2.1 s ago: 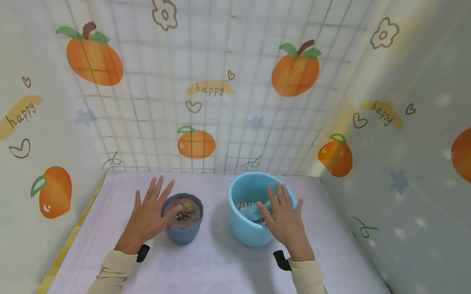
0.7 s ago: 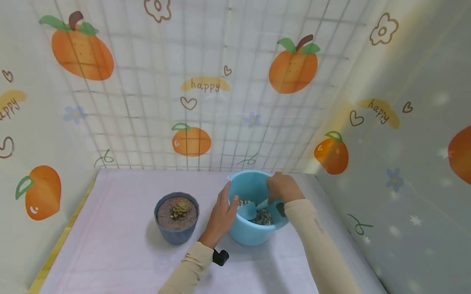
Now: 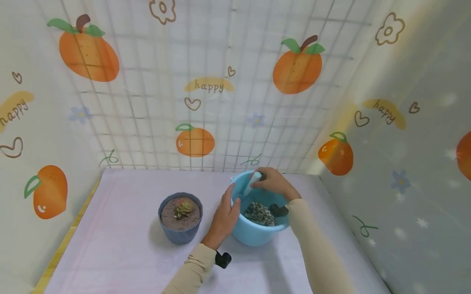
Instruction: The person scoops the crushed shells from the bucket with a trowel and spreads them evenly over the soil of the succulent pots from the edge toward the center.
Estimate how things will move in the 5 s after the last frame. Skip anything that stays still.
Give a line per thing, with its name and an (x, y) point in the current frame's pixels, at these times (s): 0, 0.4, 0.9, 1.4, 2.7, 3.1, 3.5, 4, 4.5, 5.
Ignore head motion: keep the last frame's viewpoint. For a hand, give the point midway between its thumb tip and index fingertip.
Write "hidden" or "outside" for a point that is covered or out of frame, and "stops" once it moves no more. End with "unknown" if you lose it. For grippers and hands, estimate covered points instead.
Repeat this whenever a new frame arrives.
light blue plastic trowel: (245, 194) (244, 194) (250, 193) (255, 199) (257, 208) stops

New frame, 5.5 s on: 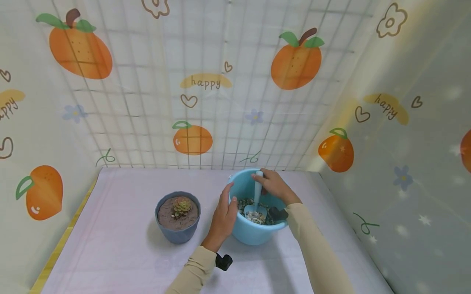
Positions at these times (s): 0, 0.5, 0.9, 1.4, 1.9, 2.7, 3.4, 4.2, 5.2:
light blue plastic trowel: (255, 207) (256, 206) (256, 203) (256, 197) (259, 190) (235, 179) (202, 183) (196, 193) (193, 192)
right hand: (269, 178) (269, 176) (271, 174) (273, 167) (278, 160) (255, 150) (226, 154) (218, 164) (215, 162)

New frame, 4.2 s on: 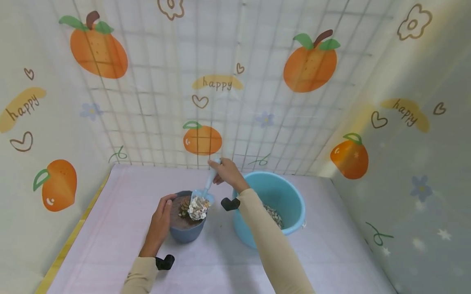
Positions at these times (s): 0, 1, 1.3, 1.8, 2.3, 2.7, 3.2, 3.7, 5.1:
right hand: (226, 165) (223, 163) (223, 163) (223, 164) (223, 163) (222, 164) (220, 164) (220, 164) (216, 164)

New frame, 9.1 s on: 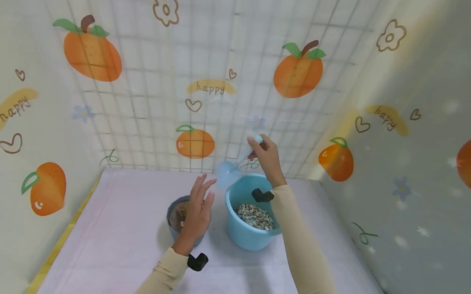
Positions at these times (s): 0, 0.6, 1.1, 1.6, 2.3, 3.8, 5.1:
light blue plastic trowel: (235, 167) (255, 181) (253, 189) (254, 194) (257, 206) (250, 213) (250, 207)
left hand: (231, 184) (253, 190) (252, 193) stops
right hand: (263, 142) (280, 157) (271, 166) (264, 172) (265, 186) (260, 188) (262, 175)

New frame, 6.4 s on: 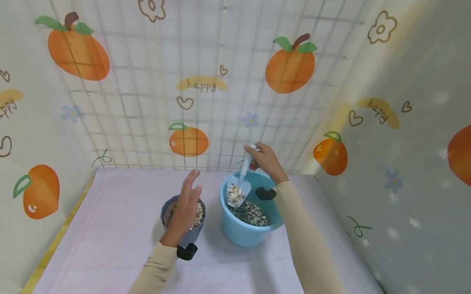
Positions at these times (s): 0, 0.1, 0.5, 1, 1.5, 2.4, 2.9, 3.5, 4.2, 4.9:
light blue plastic trowel: (240, 183) (236, 181) (218, 181) (199, 186) (192, 193) stops
left hand: (216, 177) (212, 176) (192, 176) (181, 185) (184, 193) (185, 197) stops
right hand: (259, 149) (256, 148) (240, 148) (223, 154) (215, 160) (210, 161) stops

